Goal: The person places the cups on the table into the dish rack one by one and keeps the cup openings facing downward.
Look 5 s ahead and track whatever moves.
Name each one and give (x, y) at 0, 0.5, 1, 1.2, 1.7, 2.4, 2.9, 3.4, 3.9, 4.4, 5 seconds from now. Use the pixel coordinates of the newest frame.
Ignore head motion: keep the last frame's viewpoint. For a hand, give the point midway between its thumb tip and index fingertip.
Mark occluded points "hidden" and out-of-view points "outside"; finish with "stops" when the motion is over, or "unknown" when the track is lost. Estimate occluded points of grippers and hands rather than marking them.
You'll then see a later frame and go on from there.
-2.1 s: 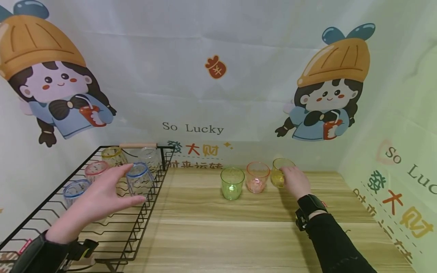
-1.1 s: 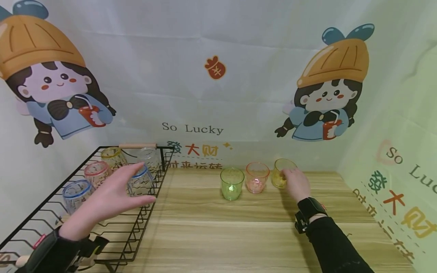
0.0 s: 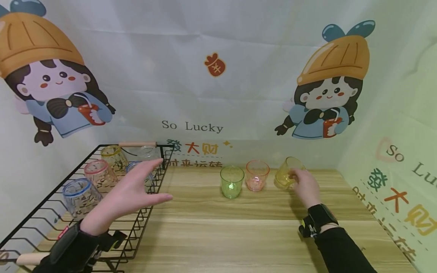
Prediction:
yellow glass cup: (287, 172) (290, 171) (292, 166) (290, 164) (284, 157) (268, 155) (259, 156) (248, 158) (232, 164) (226, 165) (226, 166)
left hand: (167, 173) (174, 172) (178, 169) (179, 167) (181, 165) (185, 163) (190, 161) (195, 163) (205, 166) (210, 167) (213, 167)
right hand: (283, 172) (286, 172) (287, 170) (286, 169) (280, 165) (268, 163) (261, 165) (253, 170) (240, 175) (238, 178) (236, 179)

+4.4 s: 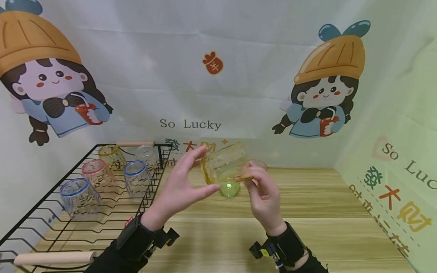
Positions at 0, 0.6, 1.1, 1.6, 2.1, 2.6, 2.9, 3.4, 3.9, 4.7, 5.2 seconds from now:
yellow glass cup: (224, 163) (224, 164) (226, 164) (226, 166) (225, 167) (222, 166) (219, 166) (211, 167) (202, 171) (186, 166) (178, 166)
left hand: (209, 165) (212, 165) (212, 165) (212, 166) (212, 167) (208, 166) (205, 166) (198, 167) (189, 169) (174, 164) (166, 164)
right hand: (236, 175) (235, 176) (235, 175) (235, 177) (237, 177) (237, 177) (238, 177) (239, 178) (241, 179) (246, 180) (248, 181)

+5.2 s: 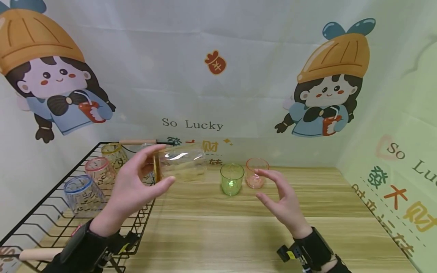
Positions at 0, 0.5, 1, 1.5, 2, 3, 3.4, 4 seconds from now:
yellow glass cup: (180, 164) (171, 163) (165, 164) (158, 164) (149, 167) (140, 175) (137, 177) (132, 182)
left hand: (168, 161) (161, 160) (157, 159) (150, 159) (144, 160) (140, 166) (138, 169) (132, 172)

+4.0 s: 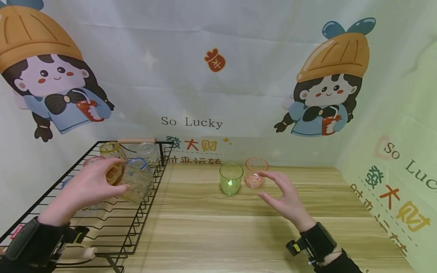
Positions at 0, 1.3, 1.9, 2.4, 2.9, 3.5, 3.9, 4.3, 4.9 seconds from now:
yellow glass cup: (130, 181) (127, 192) (128, 195) stops
left hand: (130, 171) (125, 181) (128, 183) (130, 184) (132, 183) (135, 182) (134, 174) (132, 168) (132, 160)
right hand: (251, 180) (247, 175) (243, 175) (239, 174) (237, 175) (234, 175) stops

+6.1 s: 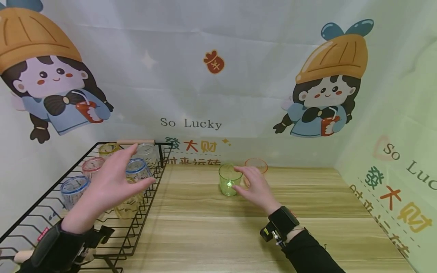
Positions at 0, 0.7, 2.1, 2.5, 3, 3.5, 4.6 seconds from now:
green glass cup: (230, 180) (230, 180) (230, 180) (230, 180) (230, 181) (231, 180) (234, 169)
left hand: (147, 159) (158, 162) (183, 167) (187, 168) (191, 168) (193, 169) (197, 165)
right hand: (228, 174) (227, 174) (219, 178) (219, 179) (220, 178) (226, 178) (234, 170)

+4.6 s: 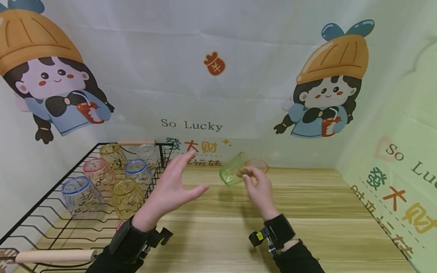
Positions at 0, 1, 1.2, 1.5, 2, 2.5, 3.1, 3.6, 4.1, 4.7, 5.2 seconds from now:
green glass cup: (235, 169) (234, 161) (233, 161) (232, 161) (228, 163) (227, 164) (225, 166) (224, 167) (223, 166) (219, 166) (215, 165)

